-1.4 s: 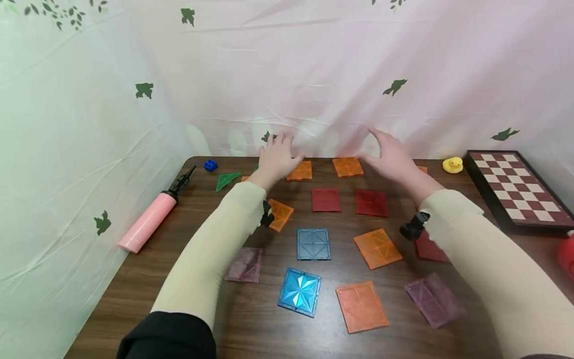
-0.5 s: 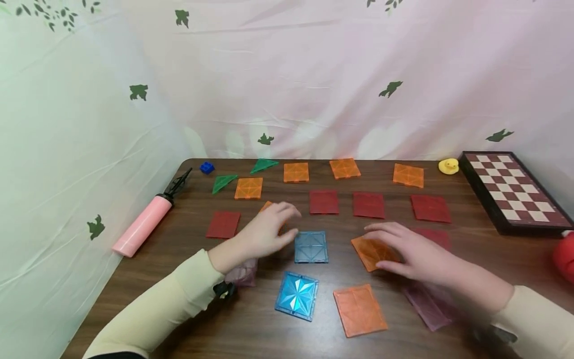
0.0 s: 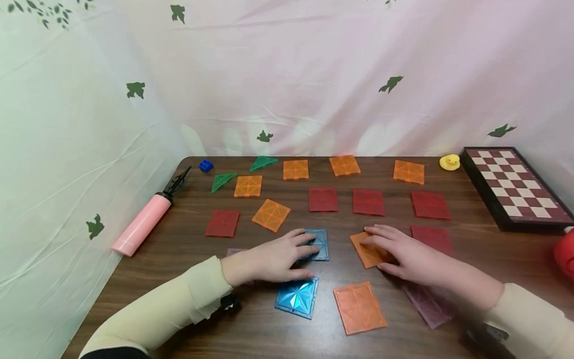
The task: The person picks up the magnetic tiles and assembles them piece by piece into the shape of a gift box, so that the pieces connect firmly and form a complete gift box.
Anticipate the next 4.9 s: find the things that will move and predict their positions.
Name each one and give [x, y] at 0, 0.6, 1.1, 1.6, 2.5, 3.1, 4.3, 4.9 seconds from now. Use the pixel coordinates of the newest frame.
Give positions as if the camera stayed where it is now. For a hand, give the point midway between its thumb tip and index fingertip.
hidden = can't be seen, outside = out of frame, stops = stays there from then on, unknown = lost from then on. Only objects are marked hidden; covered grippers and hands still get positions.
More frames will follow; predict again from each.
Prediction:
orange square tile: [371, 248] [358, 242] stops
red square tile: [369, 202] [369, 202] [369, 202] [366, 203] [353, 211] stops
red square tile: [323, 199] [323, 199] [323, 199] [323, 199] [323, 199] [323, 199] [320, 208] [321, 213]
right hand: [374, 257] [361, 250] [359, 242] [368, 213] [357, 224] [349, 211] [336, 214] [340, 220]

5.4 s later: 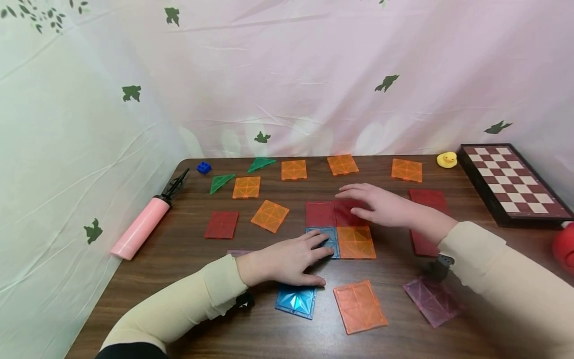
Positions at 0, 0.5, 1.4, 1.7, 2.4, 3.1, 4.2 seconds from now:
red square tile: [429, 200] [429, 200] [393, 206] [384, 210] [378, 209] stops
red square tile: [428, 242] [428, 242] [428, 242] [428, 242] [428, 242] [415, 243] [383, 243]
right hand: [350, 205] [408, 191] [400, 213] [391, 217] [417, 219] [416, 251] [375, 246]

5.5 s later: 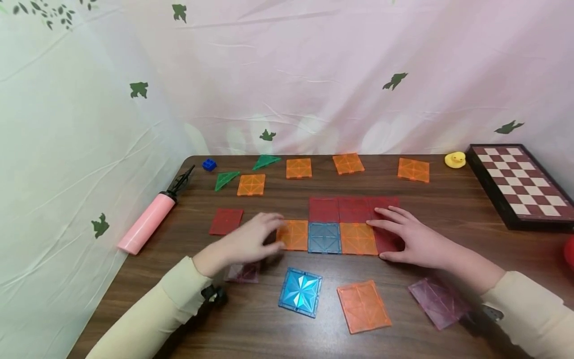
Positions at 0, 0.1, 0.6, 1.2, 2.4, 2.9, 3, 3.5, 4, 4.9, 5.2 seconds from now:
orange square tile: [251, 184] [251, 184] [253, 184] [289, 204] [294, 206] stops
orange square tile: [348, 164] [348, 164] [348, 164] [348, 164] [348, 164] [346, 163] [345, 165] [329, 180] [326, 183] stops
left hand: [288, 235] [279, 219] [262, 197] [295, 221] [312, 236] stops

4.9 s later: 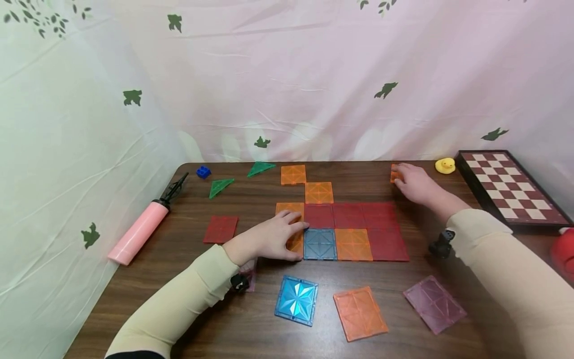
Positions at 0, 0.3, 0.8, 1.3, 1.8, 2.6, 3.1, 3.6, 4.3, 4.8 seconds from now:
orange square tile: [400, 174] [395, 175] [357, 188] [344, 192] stops
orange square tile: [361, 313] [361, 313] [361, 313] [361, 313] [361, 313] [361, 313] [362, 299] [361, 278] stops
shiny blue square tile: [296, 300] [296, 300] [296, 300] [296, 300] [296, 300] [296, 300] [296, 300] [301, 299] [307, 297] [325, 286]
right hand: [400, 175] [400, 181] [362, 196] [351, 204] [377, 235] [383, 244] stops

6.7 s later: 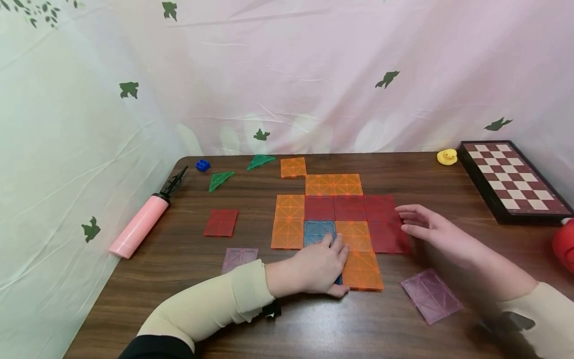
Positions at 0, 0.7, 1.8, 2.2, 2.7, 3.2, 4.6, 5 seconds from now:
red square tile: [380, 207] [377, 202] [368, 200] stops
red square tile: [388, 236] [385, 231] [375, 226] stops
orange square tile: [287, 234] [287, 234] [287, 234] [287, 234] [287, 234] [287, 234] [303, 224] [303, 224]
orange square tile: [290, 207] [290, 207] [290, 207] [290, 207] [290, 207] [289, 207] [304, 195] [303, 195]
orange square tile: [361, 270] [363, 263] [366, 246] [366, 246] [360, 246] stops
shiny blue square tile: [335, 277] hidden hidden hidden [322, 245] stops
left hand: [355, 271] [361, 264] [364, 254] [360, 250] [285, 204] [280, 212] [305, 215] [303, 223]
right hand: [405, 220] [398, 203] [383, 202] [382, 203] [382, 203] [383, 204] [383, 204] [385, 194]

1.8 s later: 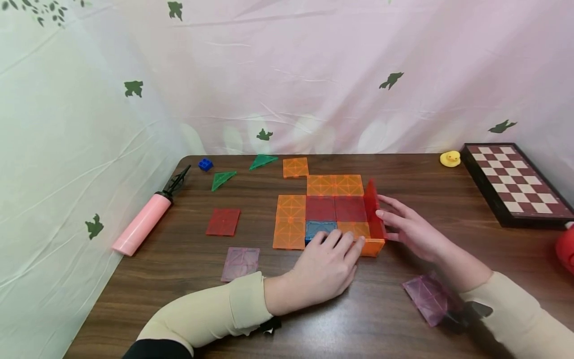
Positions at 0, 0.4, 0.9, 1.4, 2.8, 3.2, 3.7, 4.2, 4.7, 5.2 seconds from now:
gray-blue square tile: [319, 230] [319, 230] [319, 230] [319, 230] [319, 230] [319, 230] [321, 230] [317, 225] [312, 214] [312, 212]
orange square tile: [355, 231] [355, 231] [355, 231] [355, 231] [355, 231] [355, 231] [352, 231] [347, 234] [329, 235] [318, 235]
red square tile: [351, 209] [351, 209] [351, 209] [351, 209] [351, 209] [351, 209] [350, 208] [352, 212] [351, 220] [347, 229]
red square tile: [320, 208] [320, 208] [320, 208] [320, 208] [320, 208] [320, 208] [321, 208] [323, 204] [333, 203] [340, 207]
red square tile: [370, 200] [370, 201] [370, 199] [370, 199] [370, 199] [370, 199] [369, 199] [373, 205] [372, 225] [362, 243]
red square tile: [378, 227] [377, 228] [377, 227] [377, 227] [377, 227] [377, 227] [377, 227] [370, 233] [343, 246] [323, 251]
orange square tile: [289, 234] [289, 234] [289, 234] [289, 234] [305, 224] [305, 224] [305, 221] [301, 209] [305, 194] [308, 192]
orange square tile: [291, 207] [291, 207] [291, 207] [291, 207] [306, 195] [306, 195] [305, 194] [310, 186] [328, 181] [338, 186]
orange square tile: [321, 185] [321, 185] [321, 185] [321, 185] [321, 185] [321, 185] [322, 185] [331, 182] [357, 188] [367, 203]
orange square tile: [349, 185] [349, 185] [349, 185] [349, 185] [349, 185] [349, 185] [348, 185] [360, 189] [375, 205] [378, 224]
orange square tile: [368, 247] [368, 247] [362, 247] [362, 247] [362, 247] [362, 247] [362, 247] [349, 249] [316, 243] [301, 237]
shiny blue square tile: hidden hidden [323, 246] [323, 246] [323, 246] [323, 246] [324, 245] [312, 238] [296, 217] [294, 202]
left hand: [366, 254] [362, 251] [287, 204] [282, 212] [307, 215] [306, 223] [310, 227] [302, 219] [295, 198] [292, 189]
right hand: [385, 203] [384, 204] [385, 205] [386, 205] [385, 205] [387, 195] [379, 183] [386, 191] [397, 216] [398, 224]

